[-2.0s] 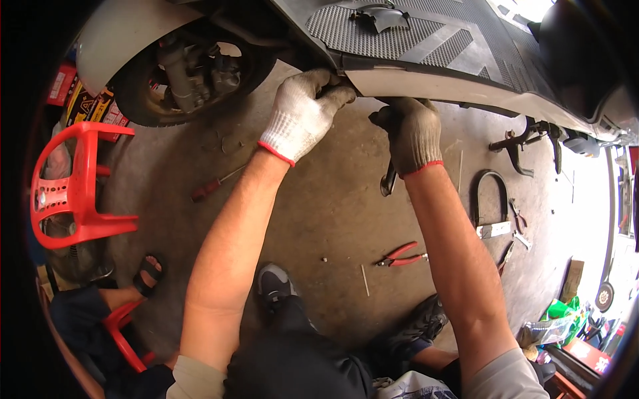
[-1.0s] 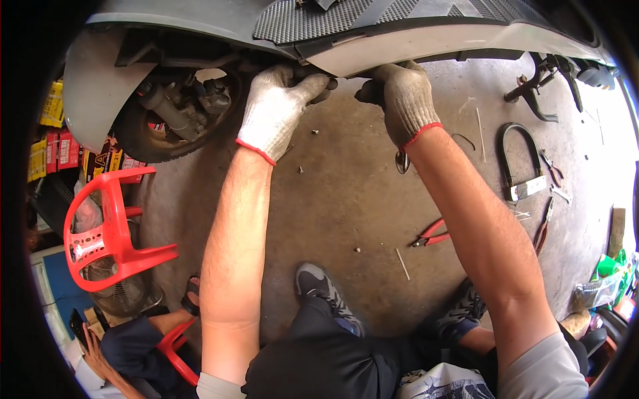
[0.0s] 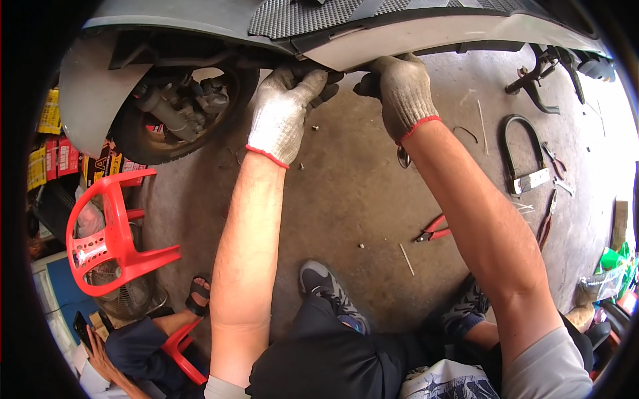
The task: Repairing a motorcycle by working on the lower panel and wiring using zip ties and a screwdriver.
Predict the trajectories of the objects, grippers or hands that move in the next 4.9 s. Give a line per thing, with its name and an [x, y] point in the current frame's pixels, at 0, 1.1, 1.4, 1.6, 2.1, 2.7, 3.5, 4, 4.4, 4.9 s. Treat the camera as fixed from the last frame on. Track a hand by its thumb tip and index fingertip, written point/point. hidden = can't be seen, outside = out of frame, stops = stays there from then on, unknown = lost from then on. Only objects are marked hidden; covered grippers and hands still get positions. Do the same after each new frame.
left hand: [322, 70]/[326, 65] [318, 67]/[322, 55] [323, 69]/[321, 57] [325, 67]/[325, 56] [317, 66]/[323, 56] [326, 62]/[341, 70] [313, 63]/[337, 70] [326, 67]/[342, 71] [310, 81]/[324, 74] [316, 80]/[318, 64]
right hand: [368, 59]/[367, 51] [368, 58]/[367, 54] [370, 57]/[368, 52] [371, 57]/[367, 53] [375, 58]/[368, 55] [375, 60]/[370, 55] [375, 58]/[371, 55] [378, 61]/[367, 55] [382, 77]/[373, 68] [383, 80]/[376, 69]

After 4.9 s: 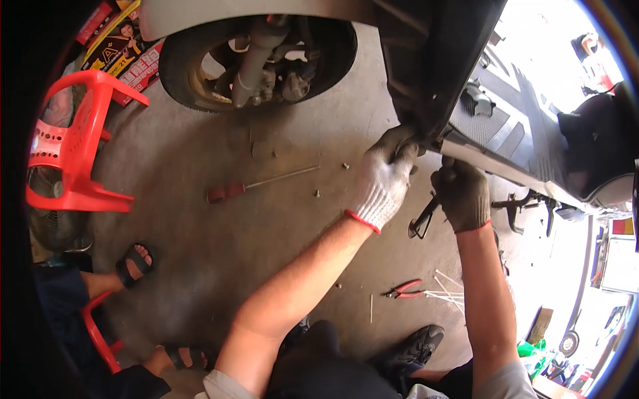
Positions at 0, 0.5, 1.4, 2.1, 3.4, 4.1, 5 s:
long red-handled screwdriver: [262, 183] [262, 183] [262, 183] [262, 183] [264, 182] [271, 187] [298, 195]
small metal screw: [345, 166] [345, 166] [345, 166] [345, 166] [345, 166] hidden [367, 168]
left hand: [414, 148]/[414, 133] [429, 158]/[416, 128] [428, 158]/[423, 131] [380, 144]/[385, 131] [269, 192]/[263, 181] [238, 214]/[234, 197] [255, 224]/[251, 206]
right hand: [443, 172]/[444, 161] [449, 172]/[442, 164] [425, 220]/[419, 217] [427, 228]/[421, 227] [389, 241]/[388, 241] [354, 176]/[354, 169] [377, 162]/[368, 159]

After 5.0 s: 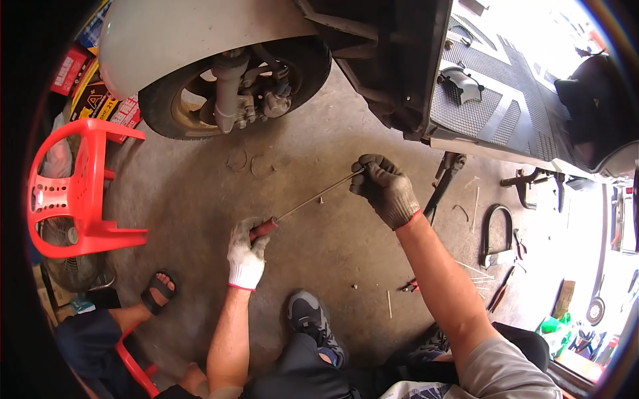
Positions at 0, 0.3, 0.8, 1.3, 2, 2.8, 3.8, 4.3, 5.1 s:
long red-handled screwdriver: [300, 206] [302, 207] [306, 212] [306, 207] [283, 170] [273, 140] [278, 134] [278, 128] [277, 110]
small metal screw: [363, 170] [365, 167] [371, 162] [374, 158] [368, 132] [389, 109] [401, 106] [400, 106] [408, 105]
left hand: [264, 239]/[258, 223] [266, 240]/[263, 224] [263, 240]/[273, 242] [264, 238]/[270, 233] [214, 203]/[213, 191] [190, 170]/[194, 155] [192, 162]/[195, 148] [187, 156]/[192, 141] [161, 118]/[183, 116]
right hand: [372, 162]/[363, 160] [374, 160]/[364, 159] [381, 154]/[368, 155] [382, 153]/[372, 148] [372, 134]/[360, 125] [385, 134]/[380, 120] [387, 135]/[388, 110] [389, 134]/[390, 110] [394, 135]/[392, 109]

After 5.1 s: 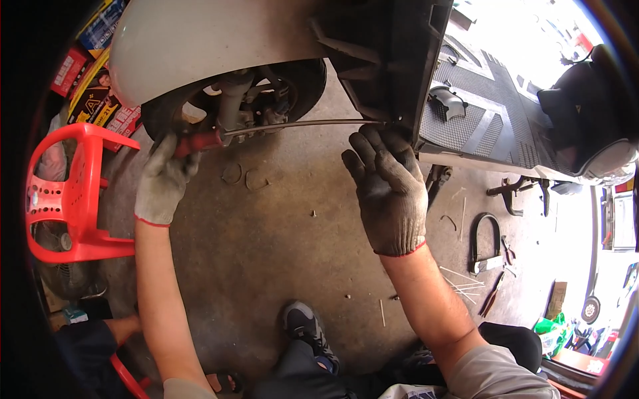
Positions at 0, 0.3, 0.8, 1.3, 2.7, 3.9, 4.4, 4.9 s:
left hand: [164, 128]/[185, 128] [163, 129]/[183, 127] [167, 144]/[179, 131] [163, 142]/[184, 136] [176, 151]/[188, 150] [169, 153]/[182, 148] [173, 149]/[184, 148] [170, 157]/[181, 156]
right hand: [386, 150]/[383, 126] [387, 152]/[383, 126] [388, 151]/[386, 126] [354, 180]/[349, 167] [321, 121]/[304, 122] [350, 115]/[332, 118] [356, 115]/[337, 118] [354, 120]/[335, 121]

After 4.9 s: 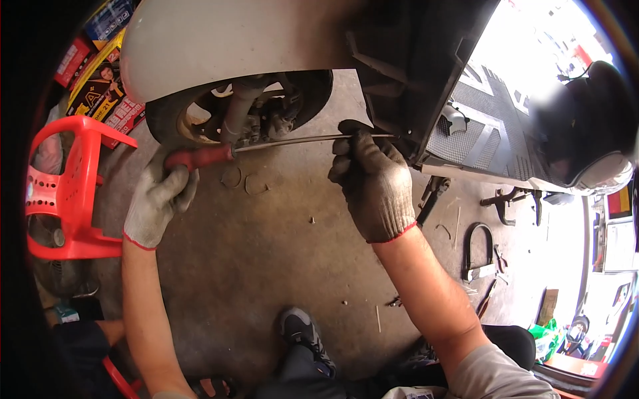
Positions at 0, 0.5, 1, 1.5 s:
small metal screw: [312, 219] [312, 219] [322, 214] [329, 210]
left hand: [176, 157]/[186, 157] [164, 143]/[178, 148] [168, 150]/[180, 141] [178, 156]/[188, 158]
right hand: [363, 131]/[344, 130] [357, 154]/[345, 147] [312, 221]/[313, 208] [331, 227]/[329, 216]

